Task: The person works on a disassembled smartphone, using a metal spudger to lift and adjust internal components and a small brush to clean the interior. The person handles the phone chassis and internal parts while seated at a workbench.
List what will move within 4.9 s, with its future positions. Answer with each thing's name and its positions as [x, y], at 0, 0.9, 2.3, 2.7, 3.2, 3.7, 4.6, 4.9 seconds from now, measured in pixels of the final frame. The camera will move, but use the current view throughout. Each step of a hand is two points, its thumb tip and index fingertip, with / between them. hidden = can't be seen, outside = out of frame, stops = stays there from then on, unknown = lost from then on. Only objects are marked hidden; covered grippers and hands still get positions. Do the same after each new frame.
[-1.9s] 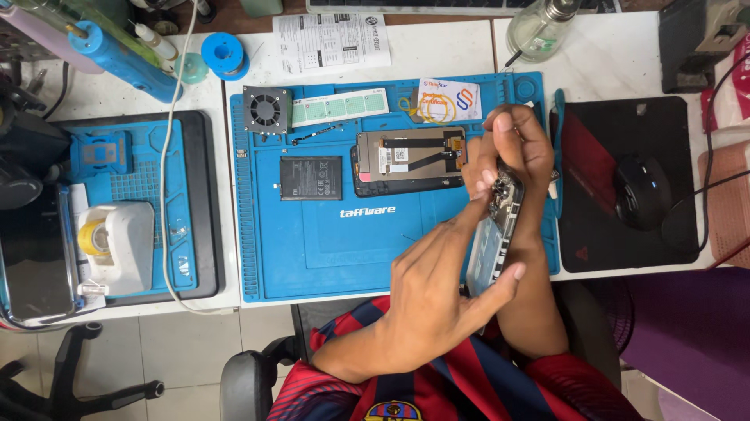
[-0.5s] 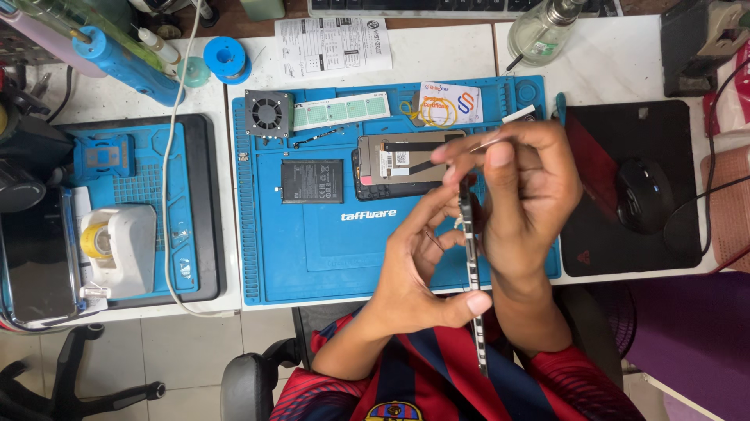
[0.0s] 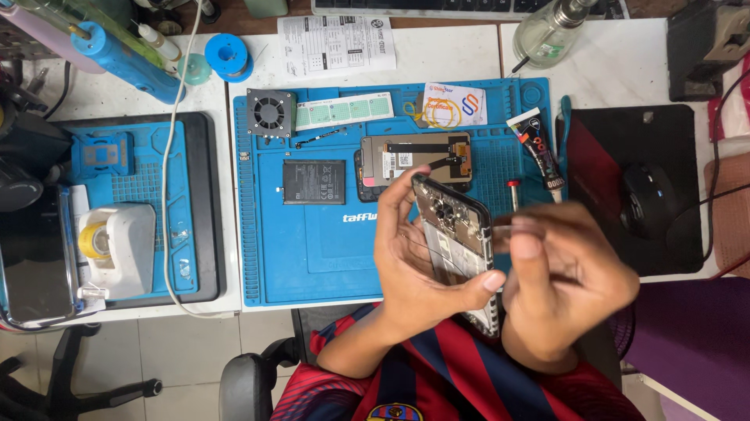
smartphone chassis frame: [459, 249] [452, 243] [441, 233] [438, 231] [437, 224] [444, 226] [452, 228] [453, 231]
phone motherboard: [451, 215] [450, 225] [440, 213] [437, 208] [433, 189] [439, 202] [449, 214] [444, 211]
small plastic opening pick: [504, 232] [518, 244] [498, 217] [495, 212] [498, 210] [506, 211] [495, 208] [502, 212]
left hand: [497, 275]/[422, 166] [506, 274]/[403, 180] [493, 234]/[381, 180] [491, 234]/[377, 176] [479, 229]/[367, 161] [478, 227]/[380, 185] [478, 225]/[413, 210] [486, 238]/[403, 196]
right hand: [521, 230]/[524, 220] [525, 246]/[527, 234] [509, 215]/[500, 211] [505, 207]/[498, 204] [508, 210]/[511, 202] [511, 211]/[521, 201] [496, 208]/[509, 202] [507, 208]/[514, 202]

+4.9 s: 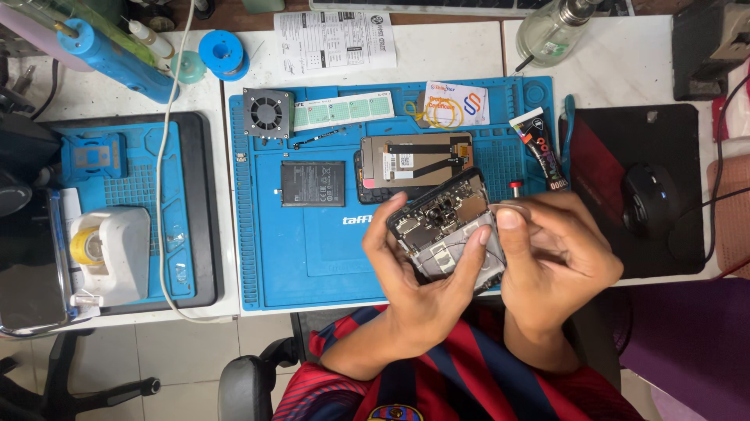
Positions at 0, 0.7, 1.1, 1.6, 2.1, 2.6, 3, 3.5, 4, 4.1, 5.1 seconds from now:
smartphone chassis frame: [450, 230] [447, 237] [444, 236] [440, 233] [445, 244] [409, 237] [422, 238] [468, 244] [501, 246] [503, 248] [507, 239]
phone motherboard: [441, 210] [438, 201] [439, 199] [432, 191] [437, 198] [390, 191] [410, 187] [464, 192] [503, 193] [506, 194] [514, 187]
small plastic opening pick: [499, 210] [484, 226] [479, 224] [469, 219] [512, 224] [458, 223] [472, 219] stops
left hand: [483, 238]/[398, 196] [479, 238]/[397, 170] [469, 235]/[396, 168] [460, 230]/[389, 162] [472, 246]/[404, 164] [427, 222]/[362, 162] [404, 213]/[388, 153] [448, 221]/[454, 156] [493, 218]/[502, 164] [497, 218]/[509, 169] [503, 212]/[519, 170]
right hand: [504, 207]/[512, 201] [494, 222]/[500, 217] [499, 226]/[491, 219] [486, 223]/[478, 218] [525, 219]/[537, 206] [457, 231]/[458, 210] [514, 223]/[526, 205] outside outside outside outside

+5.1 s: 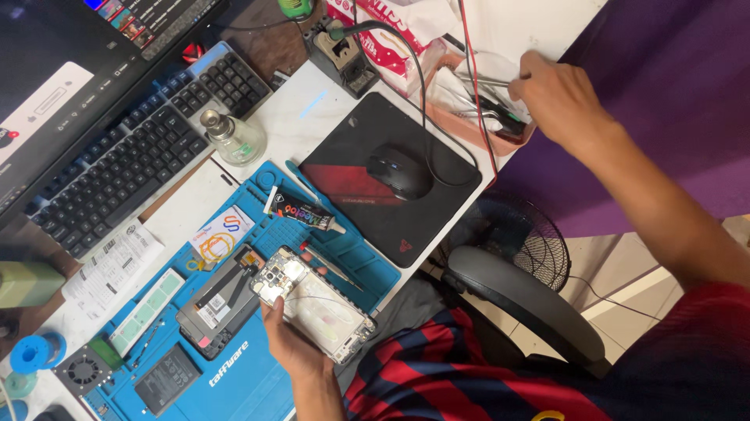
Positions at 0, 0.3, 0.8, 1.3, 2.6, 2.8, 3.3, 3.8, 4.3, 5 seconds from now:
smartphone chassis frame: [313, 306] [316, 303] [315, 304] [315, 306] [542, 217] [545, 222] [539, 228] [523, 222] [353, 287] [168, 420]
phone motherboard: [280, 275] [283, 272] [283, 273] [284, 275] [547, 207] [549, 210] [542, 216] [525, 213] [329, 253] [143, 407]
metal spudger: hidden hidden hidden hidden hidden hidden [497, 103] [524, 124] [464, 171] [260, 358]
left hand: [280, 299]/[280, 260] [284, 296]/[284, 257] [284, 296]/[285, 259] [284, 298]/[288, 260] [557, 240]/[534, 156] [569, 243]/[512, 157] [558, 248]/[506, 163] [537, 240]/[499, 162] [311, 277]/[348, 225] outside/[140, 368]
right hand: [529, 96]/[516, 92] [532, 117]/[535, 112] [510, 113]/[503, 106] [510, 117]/[497, 110] [539, 152]/[526, 137] [548, 146]/[544, 130] [529, 156]/[526, 137] [553, 140]/[562, 131] [521, 143]/[512, 136] [224, 361]/[248, 335]

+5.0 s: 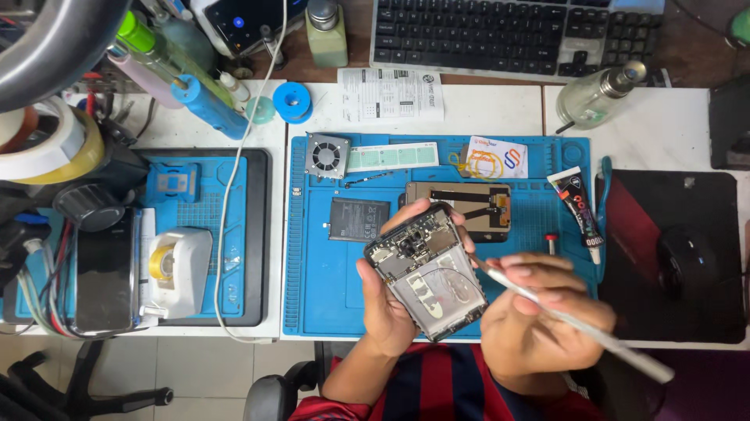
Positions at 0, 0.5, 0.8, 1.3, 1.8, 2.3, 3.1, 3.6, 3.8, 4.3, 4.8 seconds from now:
smartphone chassis frame: [427, 272] [397, 267] [400, 265] [402, 264] [404, 264] [406, 262] [405, 263] [409, 265] [406, 264] stops
phone motherboard: [412, 241] [384, 242] [386, 243] [391, 243] [393, 241] [394, 239] [394, 246] [399, 250] [396, 250] [394, 250] [389, 249]
metal spudger: [574, 322] [524, 309] [518, 307] [512, 306] [527, 297] [523, 314] [537, 307] [551, 287] [546, 274] [541, 257] [519, 228]
left hand: [356, 260]/[421, 202] [330, 271]/[393, 206] [335, 274]/[393, 207] [346, 279]/[400, 210] [342, 267]/[402, 209] [343, 272]/[399, 207] [344, 279]/[402, 211] [352, 281]/[414, 218] [347, 279]/[410, 217] [339, 280]/[405, 220] [332, 276]/[400, 213]
right hand: [529, 285]/[560, 282] [481, 269]/[506, 268] [474, 270]/[497, 267] [467, 265]/[490, 266] [479, 263]/[505, 260] [481, 276]/[503, 275] [484, 274]/[511, 266] [498, 265]/[518, 258] [499, 259]/[516, 255] [499, 255]/[512, 248] [493, 235]/[501, 227]

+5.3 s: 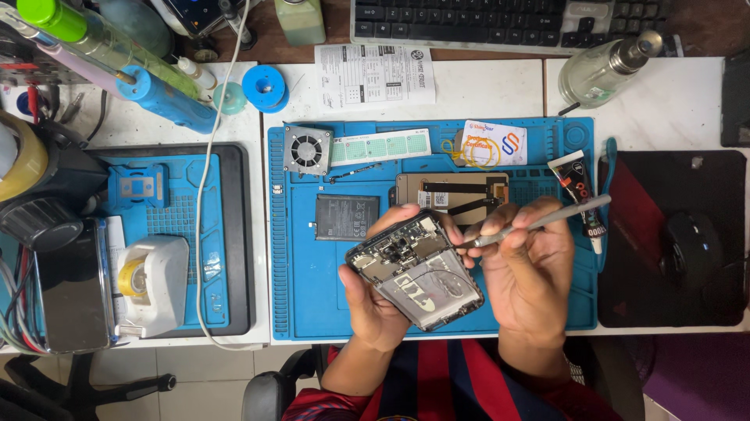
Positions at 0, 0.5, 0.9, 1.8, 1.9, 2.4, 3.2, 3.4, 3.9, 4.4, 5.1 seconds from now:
smartphone chassis frame: [415, 270] [415, 270] [417, 268] [428, 266] [428, 266] [425, 266] [428, 264] [428, 263] [428, 261] [432, 259] [428, 285]
phone motherboard: [398, 247] [396, 242] [398, 239] [414, 246] [414, 246] [410, 245] [418, 251] [418, 253] [423, 247] [477, 213] [482, 261]
metal spudger: [539, 221] [537, 220] [531, 217] [622, 282] [627, 294] [586, 309] [578, 269] [582, 268] [510, 252] [571, 207] [555, 351]
left hand: [336, 269]/[411, 210] [423, 278]/[409, 202] [440, 258]/[412, 199] [453, 258]/[434, 208] [454, 257]/[434, 207] [449, 257]/[431, 205] [457, 260]/[436, 203] [459, 262]/[435, 202] [459, 256]/[437, 197] [458, 255]/[440, 184] [382, 283]/[400, 204]
right hand: [512, 235]/[519, 223] [512, 238]/[516, 222] [509, 233]/[511, 220] [617, 294]/[560, 260] [634, 309]/[573, 259] [571, 302]/[552, 274] [581, 278]/[544, 261] [591, 279]/[552, 257] [454, 257]/[469, 237] [513, 224]/[510, 224] [521, 272]/[523, 278]

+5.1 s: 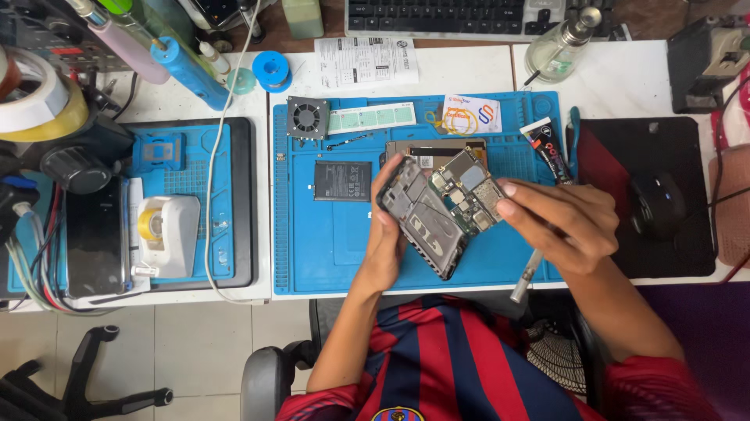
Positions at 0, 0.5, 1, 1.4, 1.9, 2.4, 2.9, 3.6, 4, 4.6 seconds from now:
smartphone chassis frame: [422, 219] [415, 230] [426, 234] stops
phone motherboard: [468, 191] [446, 171] [393, 162] [362, 172] [355, 214] [353, 223] [358, 229] stops
metal spudger: [533, 263] [514, 214] [415, 129] [371, 138] [409, 139] [437, 142] [447, 133] [435, 140] [527, 128] outside
phone display panel with flex cable: [434, 152] [434, 152] [434, 152] [434, 152] [434, 152] [425, 158] [428, 156] [427, 164] [427, 170] [438, 167]
left hand: [381, 214]/[397, 159] [405, 269]/[379, 196] [411, 271]/[372, 213] [351, 215]/[329, 176] [352, 243]/[350, 189] [358, 253]/[357, 198] [394, 202]/[386, 122] [392, 195]/[388, 118] [385, 202]/[380, 127] [393, 196]/[386, 128]
right hand: [501, 201]/[503, 200] [470, 167]/[470, 162] [402, 153]/[400, 140] [364, 165]/[359, 151] [397, 178]/[401, 142] [447, 186]/[437, 128] [450, 185]/[440, 129] [437, 195]/[418, 126] [526, 141]/[518, 117] outside

